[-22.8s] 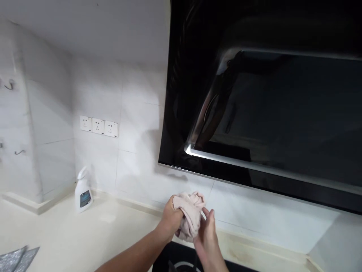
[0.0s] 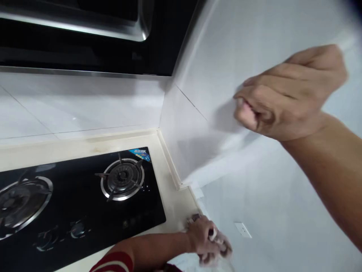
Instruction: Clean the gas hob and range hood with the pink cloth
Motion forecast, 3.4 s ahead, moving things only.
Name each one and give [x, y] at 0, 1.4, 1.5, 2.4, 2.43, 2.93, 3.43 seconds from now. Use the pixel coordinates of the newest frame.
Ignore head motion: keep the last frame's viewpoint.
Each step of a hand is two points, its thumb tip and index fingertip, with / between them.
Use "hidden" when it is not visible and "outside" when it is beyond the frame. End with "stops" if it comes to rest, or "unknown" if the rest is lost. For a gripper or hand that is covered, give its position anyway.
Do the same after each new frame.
pink cloth: [212, 243] [212, 212] [205, 208] [182, 227] [186, 229] [192, 209] [159, 167]
left hand: [220, 252]/[217, 237] [162, 211]/[166, 200] [161, 211]/[165, 201] [162, 209]/[161, 203] stops
right hand: [251, 83]/[248, 111] [208, 215]/[209, 201] [202, 210]/[204, 194] [190, 244]/[180, 235] [196, 248]/[185, 239] [197, 216]/[190, 196] [157, 177]/[156, 167]

